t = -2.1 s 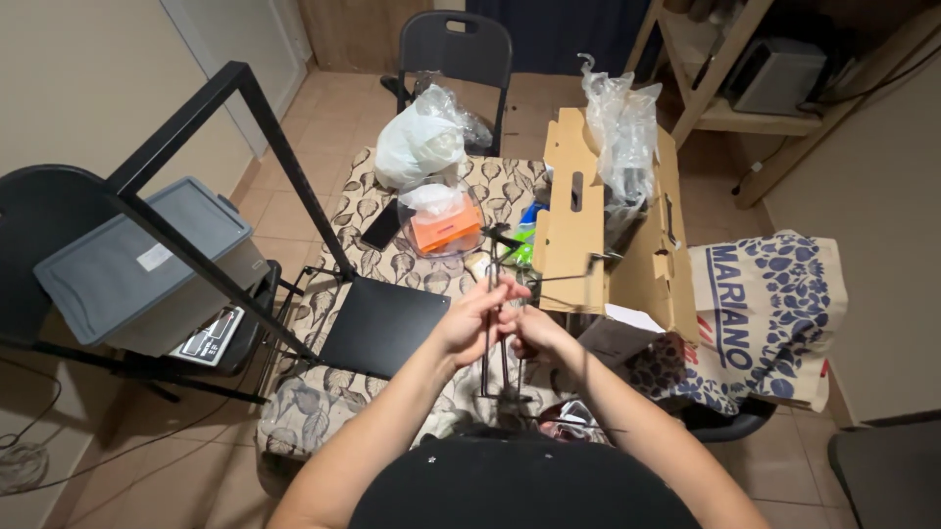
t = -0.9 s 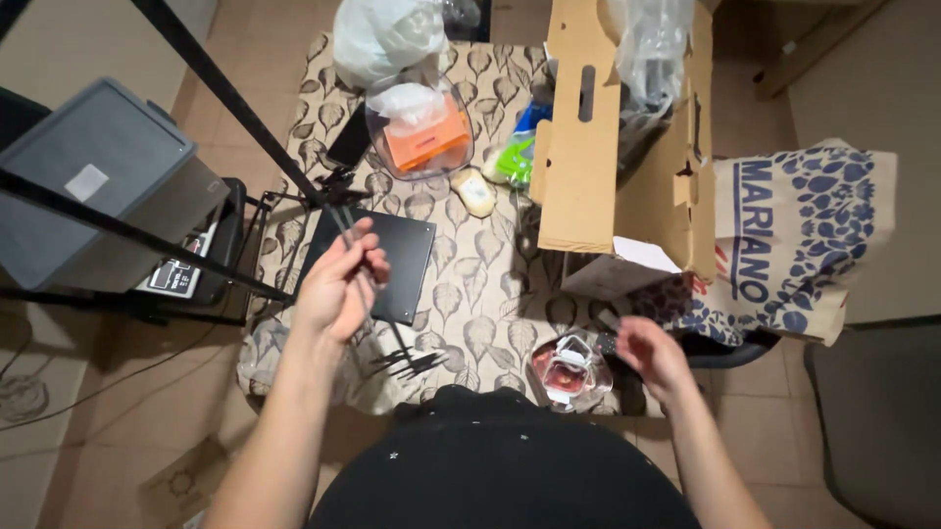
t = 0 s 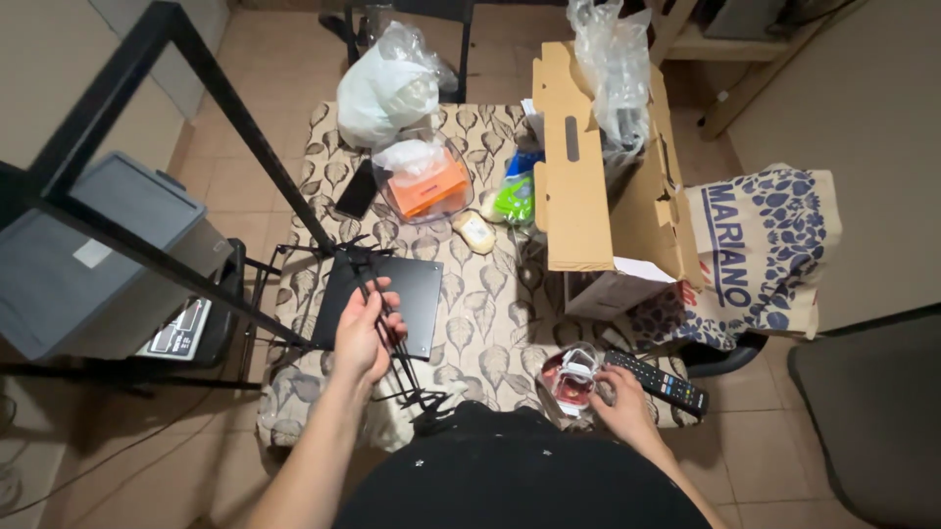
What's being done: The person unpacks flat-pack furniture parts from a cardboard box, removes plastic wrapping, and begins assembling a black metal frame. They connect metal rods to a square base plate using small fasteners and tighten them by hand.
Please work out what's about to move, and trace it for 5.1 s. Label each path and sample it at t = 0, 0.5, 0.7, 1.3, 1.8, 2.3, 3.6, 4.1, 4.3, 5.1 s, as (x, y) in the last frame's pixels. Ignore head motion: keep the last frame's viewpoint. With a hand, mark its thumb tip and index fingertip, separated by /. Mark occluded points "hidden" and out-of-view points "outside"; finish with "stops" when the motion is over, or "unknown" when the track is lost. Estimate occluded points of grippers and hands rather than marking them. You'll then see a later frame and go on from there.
bundle of black wire rails: (382, 326) (491, 243) (615, 168) (647, 187) (596, 235) (584, 237) hidden hidden hidden hidden
crumpled white cloth: (394, 419) (394, 419) (394, 419) (394, 419) (394, 419) (394, 419) (436, 400) (450, 397) (468, 393) (521, 368)
left hand: (374, 292)/(384, 281) (491, 193)/(498, 185) (626, 112)/(646, 111) (643, 154)/(652, 152) (604, 207)/(606, 209) (611, 236)/(574, 232) (421, 432)/(425, 393) (427, 411)/(437, 386) (444, 401)/(460, 378) (393, 440)/(390, 427)
right hand: (592, 399)/(596, 381) (624, 383)/(622, 375) (667, 367)/(660, 356) (742, 332)/(729, 324) (671, 277)/(658, 258) (628, 287)/(625, 290) (575, 413)/(570, 410) (564, 428)/(563, 425) (545, 412)/(544, 399) (577, 372)/(570, 368)

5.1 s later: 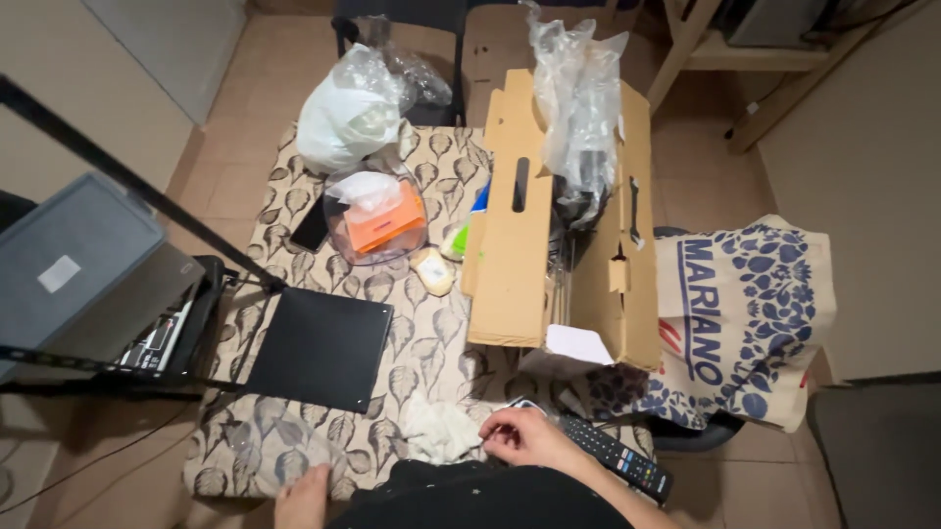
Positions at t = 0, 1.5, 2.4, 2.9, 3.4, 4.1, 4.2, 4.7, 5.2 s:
small clear bag of screws: hidden hidden hidden (599, 265) (458, 335) (363, 389) (363, 385) (366, 392) (341, 409)
left hand: (327, 483)/(329, 468) (364, 459)/(369, 460) (380, 460)/(373, 447) (415, 401)/(415, 377) (451, 357)/(451, 337) (360, 420)/(363, 388) (348, 422)/(348, 381) (318, 420)/(304, 373) (303, 421)/(305, 367)
right hand: (492, 446)/(485, 441) (576, 304)/(576, 295) (612, 326)/(595, 305) (602, 252)/(588, 251) (470, 334)/(470, 299) (374, 398)/(368, 363) (386, 387)/(386, 357) (381, 383)/(385, 373) (365, 402)/(373, 394)

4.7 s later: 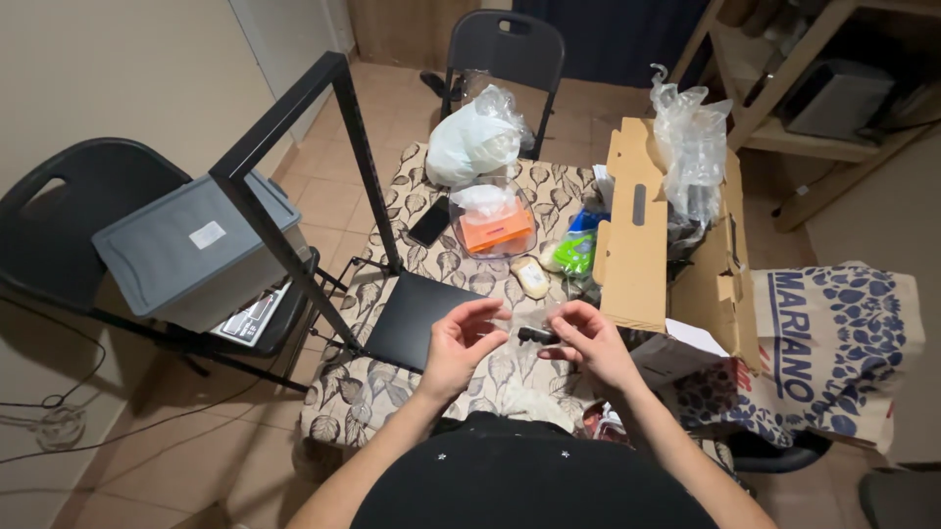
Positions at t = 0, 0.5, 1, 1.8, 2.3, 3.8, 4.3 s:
small clear bag of screws: (535, 329) (531, 331) (519, 332) (502, 363) (501, 350) (500, 359) (510, 379)
left hand: (511, 337)/(499, 299) (505, 332)/(504, 292) (504, 330)/(500, 296) (501, 341)/(508, 317) (491, 307)/(497, 324) (515, 350)/(516, 359) (514, 340)/(533, 352)
right hand: (553, 320)/(552, 315) (551, 328)/(552, 325) (532, 352)/(534, 339) (503, 354)/(502, 346) (512, 348)/(515, 351) (521, 350)/(497, 338) (511, 347)/(519, 331)

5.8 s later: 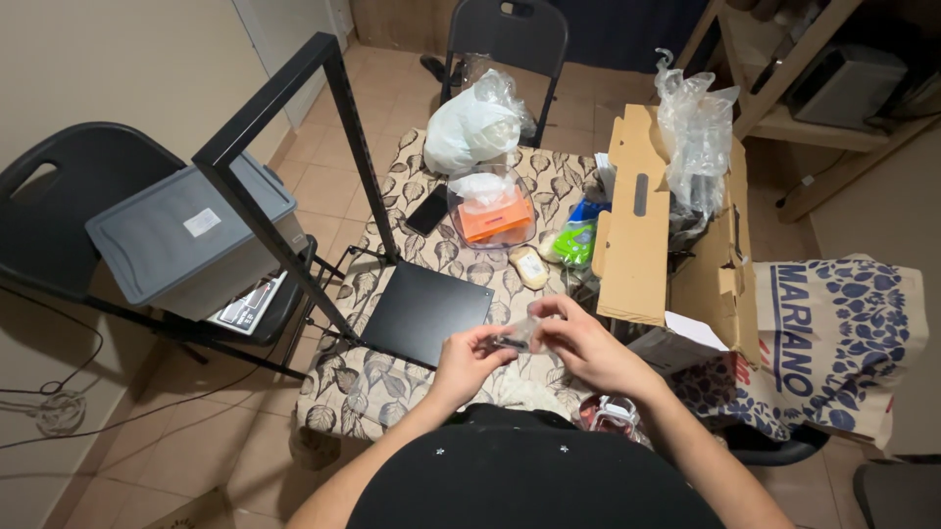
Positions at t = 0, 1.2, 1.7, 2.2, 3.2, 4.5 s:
black metal frame with square base plate: (391, 300) (391, 300) (391, 300) (391, 300) (366, 325) (367, 354)
small clear bag of screws: (522, 338) (550, 367) (568, 363) (547, 370) (502, 365) (502, 365)
left hand: (514, 357)/(510, 329) (534, 385)/(531, 367) (535, 383)/(533, 371) (528, 388)/(515, 383) (328, 318)/(327, 341) (237, 319)/(280, 330)
right hand: (543, 347)/(541, 352) (555, 379)/(561, 376) (586, 378)/(586, 373) (609, 398)/(609, 399) (496, 405)/(500, 403) (551, 309)/(533, 323)

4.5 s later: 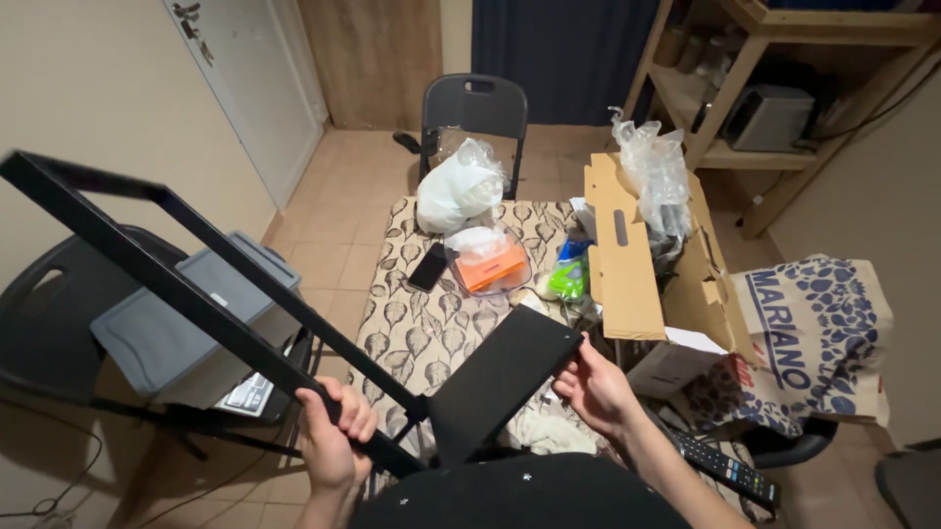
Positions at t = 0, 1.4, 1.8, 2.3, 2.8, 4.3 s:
left hand: (296, 389)/(336, 395) (288, 399)/(329, 404) (287, 398)/(327, 403) (285, 400)/(327, 406) stops
right hand: (583, 335)/(569, 352) (586, 342)/(570, 338) (577, 361)/(578, 344) (578, 355)/(570, 344) (573, 356)/(568, 342) (571, 351)/(562, 346)

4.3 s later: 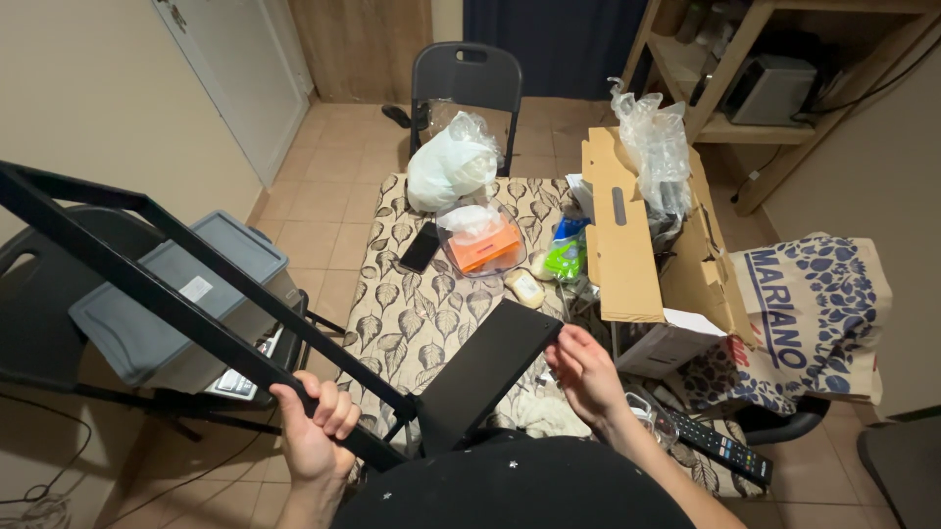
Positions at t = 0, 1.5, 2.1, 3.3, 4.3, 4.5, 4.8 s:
black metal frame with square base plate: (416, 400) (414, 402) (413, 402) (392, 378) (394, 358) stops
left hand: (268, 386)/(313, 394) (269, 390)/(312, 396) (269, 390)/(312, 396) (264, 369)/(307, 378) (376, 353)/(367, 384) (357, 361)/(359, 385) (366, 384)/(364, 398)
right hand: (565, 336)/(556, 330) (565, 340)/(560, 324) (560, 346)/(563, 330) (574, 384)/(567, 375) (544, 469)/(541, 446) (549, 466)/(540, 442) (563, 441)/(558, 428)

